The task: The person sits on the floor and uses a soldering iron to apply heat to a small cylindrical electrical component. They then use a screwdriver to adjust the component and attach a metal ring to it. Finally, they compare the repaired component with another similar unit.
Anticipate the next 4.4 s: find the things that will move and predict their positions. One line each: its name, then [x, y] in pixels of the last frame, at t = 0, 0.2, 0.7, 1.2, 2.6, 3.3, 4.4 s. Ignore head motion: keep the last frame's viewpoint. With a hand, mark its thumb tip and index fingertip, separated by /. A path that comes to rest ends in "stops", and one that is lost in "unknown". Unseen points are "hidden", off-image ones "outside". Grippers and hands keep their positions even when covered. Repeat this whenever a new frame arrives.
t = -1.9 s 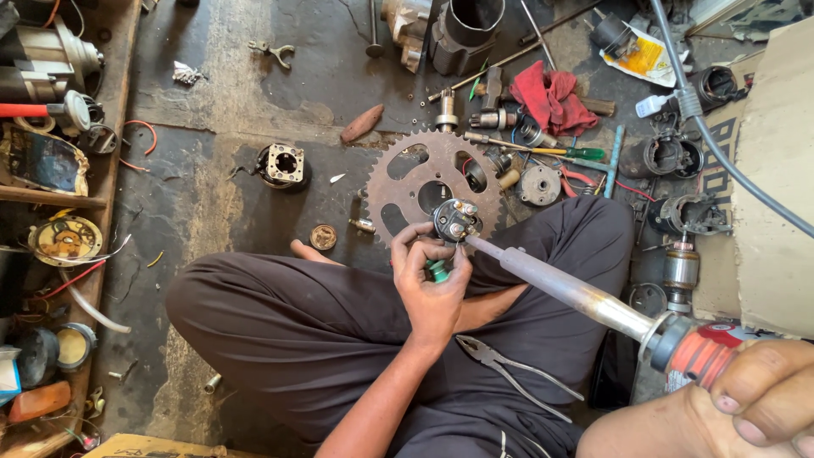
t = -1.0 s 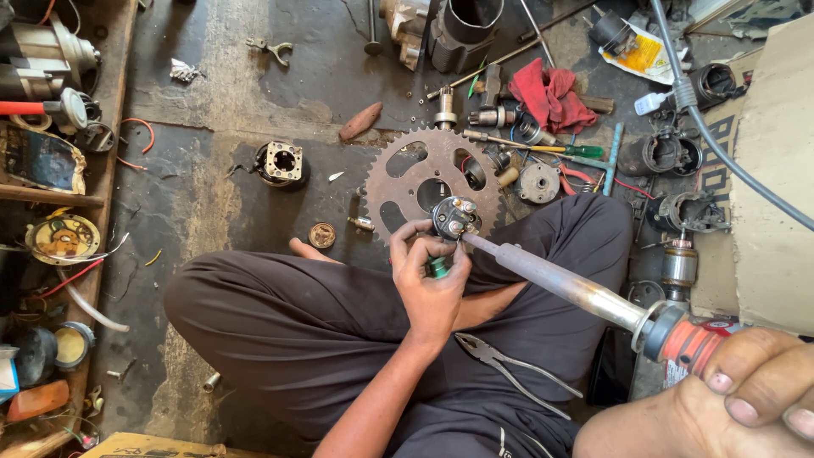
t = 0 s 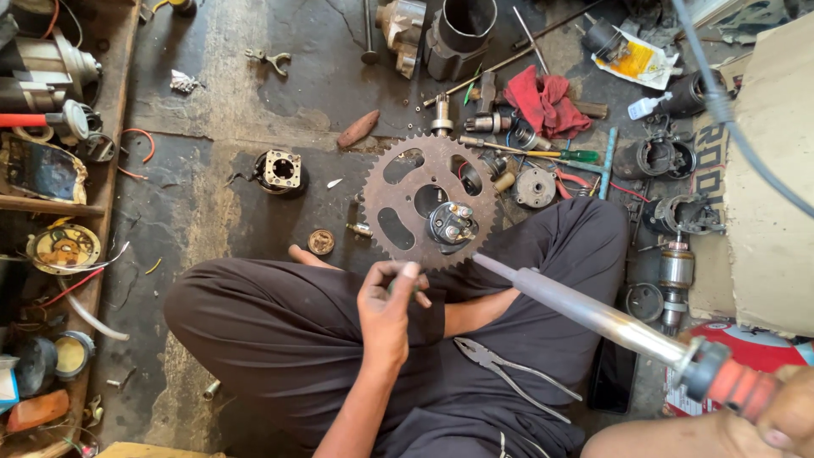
soldering iron with red handle: [636, 335] [638, 331] [628, 332] [621, 322] [611, 314] [611, 313] [618, 315]
small green solder spool: [412, 288] [403, 295] [430, 276] [426, 268] [428, 265] [428, 264] [310, 258]
left hand: [410, 267]/[413, 270] [397, 275]/[409, 275] [447, 266]/[446, 259] [449, 255]/[418, 238] [451, 253]/[413, 232] [451, 252]/[412, 233] [308, 251]/[310, 227]
right hand: [788, 391]/[792, 434] [800, 396]/[803, 440] [807, 402]/[805, 441] [807, 401]/[801, 435] [794, 401]/[779, 426] [788, 394]/[773, 424] [793, 392]/[791, 407]

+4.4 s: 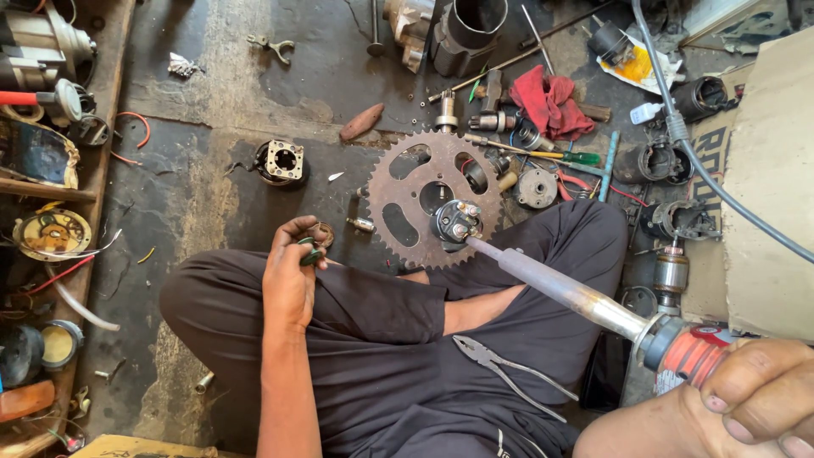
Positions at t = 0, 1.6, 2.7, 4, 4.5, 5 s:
small green solder spool: [309, 252] hidden hidden [321, 234] stops
green and yellow screwdriver: [562, 156] [562, 156] [562, 156] [599, 160] [590, 237] [558, 229]
left hand: [307, 244]/[311, 221] [342, 222]/[320, 212] [374, 217]/[358, 196] [468, 260]/[462, 199] [470, 257]/[471, 194] [468, 257]/[473, 186]

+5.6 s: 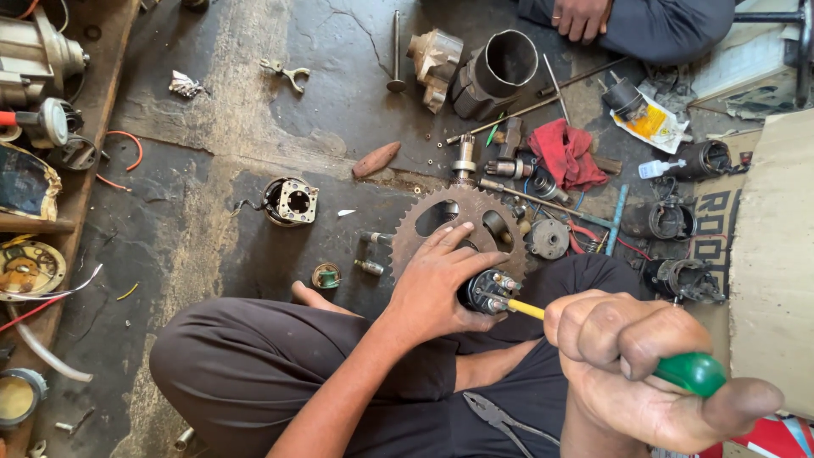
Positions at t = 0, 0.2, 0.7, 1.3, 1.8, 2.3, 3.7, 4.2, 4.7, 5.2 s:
black cylindrical starter solenoid: [486, 291] [486, 290] [488, 291] [492, 300] [499, 314] [492, 313] [481, 320] [485, 317] [468, 266] [453, 237]
green and yellow screwdriver: [598, 337] [593, 334] [586, 339] [519, 283] [519, 322] [519, 344] hidden hidden [540, 234] [479, 223]
left hand: [485, 322]/[502, 256] [485, 322]/[503, 256] [489, 318]/[505, 250] [494, 322]/[496, 275] [511, 317]/[497, 281] [504, 319]/[494, 283] [491, 312]/[485, 291] [498, 318]/[491, 286] [481, 291]/[481, 243] [461, 264]/[461, 211]
right hand: [779, 393]/[631, 373] [774, 392]/[630, 370] [759, 402]/[603, 366] [667, 371]/[629, 380] unknown

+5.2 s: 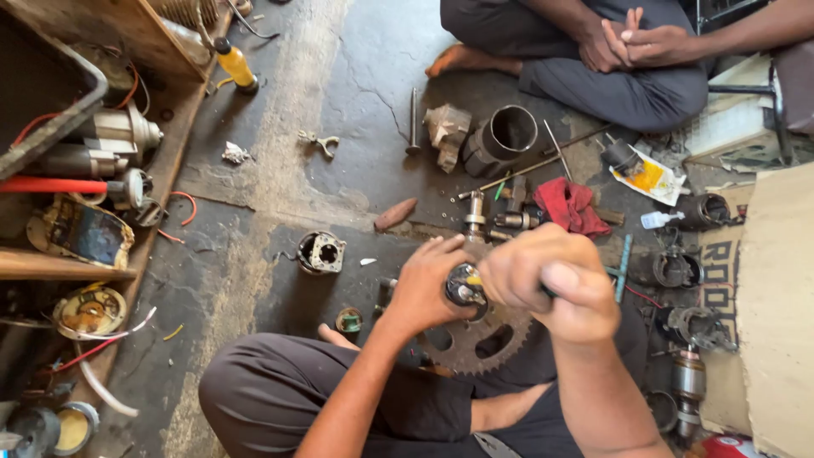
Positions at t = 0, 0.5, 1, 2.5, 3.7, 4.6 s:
black cylindrical starter solenoid: [466, 285] [467, 289] [467, 290] [466, 289] [475, 287] [487, 289]
green and yellow screwdriver: [481, 281] [482, 279] [474, 270] [567, 307] [555, 316] [572, 319]
left hand: [473, 311]/[472, 262] [474, 312]/[474, 270] [480, 308]/[473, 269] [481, 312]/[480, 273] [484, 314]/[488, 275] [489, 314]/[495, 273]
right hand: [557, 280]/[553, 308] [587, 303]/[578, 316] [553, 295]/[556, 315] [689, 344]/[633, 319] [628, 343]/[592, 325] [616, 357]/[609, 316]

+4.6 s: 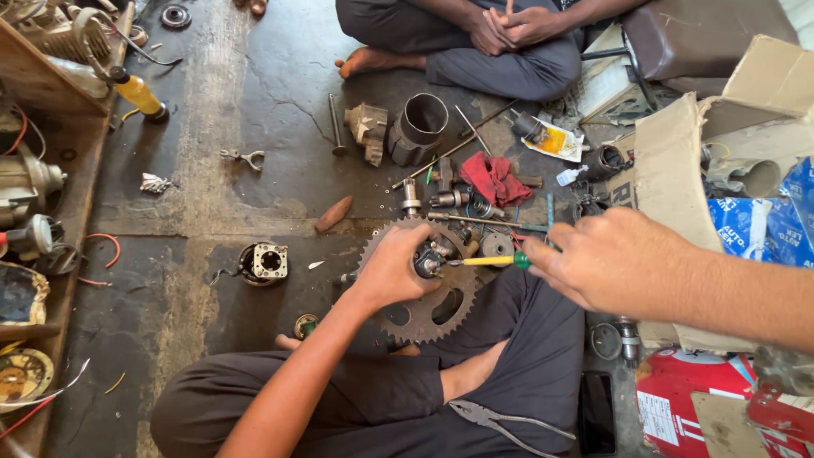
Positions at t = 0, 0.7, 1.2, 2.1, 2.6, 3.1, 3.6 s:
green and yellow screwdriver: [502, 261] [509, 261] [513, 265] [516, 272] [481, 259] [494, 234] [476, 236]
right hand: [543, 282]/[532, 251] [537, 280]/[537, 250] [530, 283]/[544, 266] [531, 286]/[549, 274] [483, 246]/[487, 237] [555, 233]/[539, 254] [577, 259]/[558, 272]

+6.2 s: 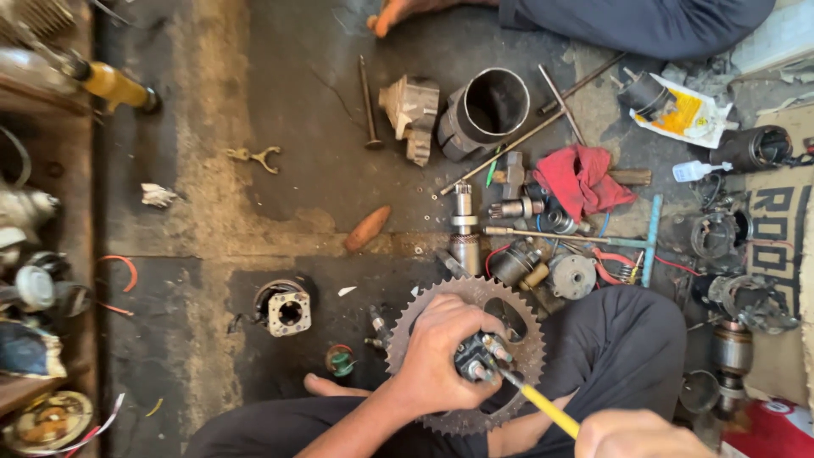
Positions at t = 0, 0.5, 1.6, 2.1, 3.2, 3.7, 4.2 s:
black cylindrical starter solenoid: [480, 358] [470, 322] [453, 318] [447, 318] [421, 352] [469, 346] [453, 333]
green and yellow screwdriver: [557, 416] [659, 456] [575, 304] stops
left hand: [491, 371]/[494, 337] [486, 351]/[489, 308] [476, 336]/[458, 297] [470, 338]/[453, 292] [423, 360]/[446, 345] [499, 366]/[475, 320] [487, 353]/[467, 328]
right hand: outside [727, 416]/[688, 380] [609, 344]/[668, 333] [585, 360]/[609, 323] [613, 393]/[655, 364] stops

